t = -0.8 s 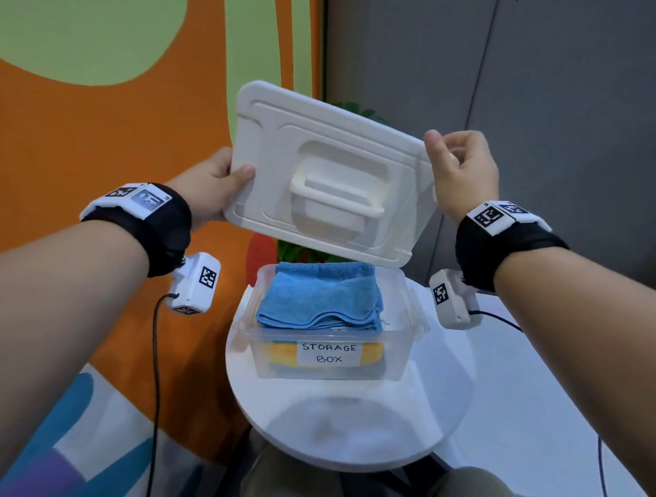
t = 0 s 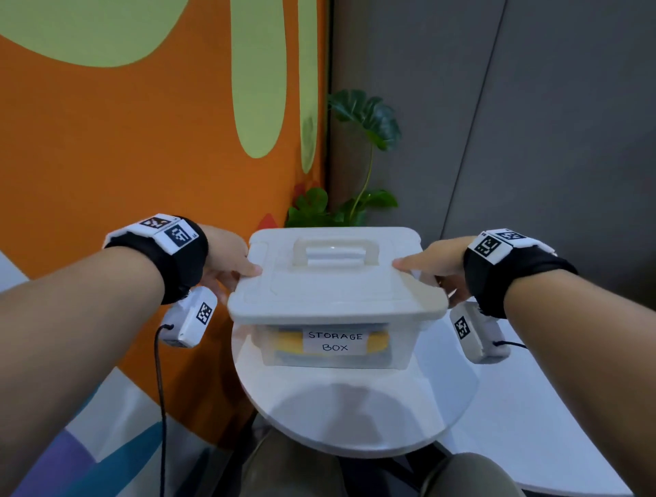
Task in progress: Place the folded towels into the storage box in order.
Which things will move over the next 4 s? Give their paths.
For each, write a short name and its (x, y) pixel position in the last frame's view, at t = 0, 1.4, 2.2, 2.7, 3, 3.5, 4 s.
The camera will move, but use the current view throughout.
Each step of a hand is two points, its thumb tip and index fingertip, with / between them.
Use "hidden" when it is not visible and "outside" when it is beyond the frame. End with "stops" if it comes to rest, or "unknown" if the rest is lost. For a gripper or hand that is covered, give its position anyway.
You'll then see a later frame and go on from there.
white plastic lid with handle: (336, 275) (336, 286) (337, 286) (337, 288) (337, 288) (340, 287) (367, 277)
clear storage box with folded towels: (336, 333) (336, 333) (336, 333) (336, 333) (336, 333) (337, 328) (361, 313)
left hand: (259, 271)/(255, 284) (266, 279)/(252, 282) (271, 278)/(259, 269) (272, 281)/(255, 261) (272, 281)/(246, 288) (272, 274)/(256, 273) (305, 264)/(286, 263)
right hand: (397, 266)/(411, 284) (418, 279)/(412, 296) (400, 267)/(413, 289) (404, 279)/(421, 289) (400, 276)/(418, 285) (403, 278)/(421, 285) (435, 267)/(449, 276)

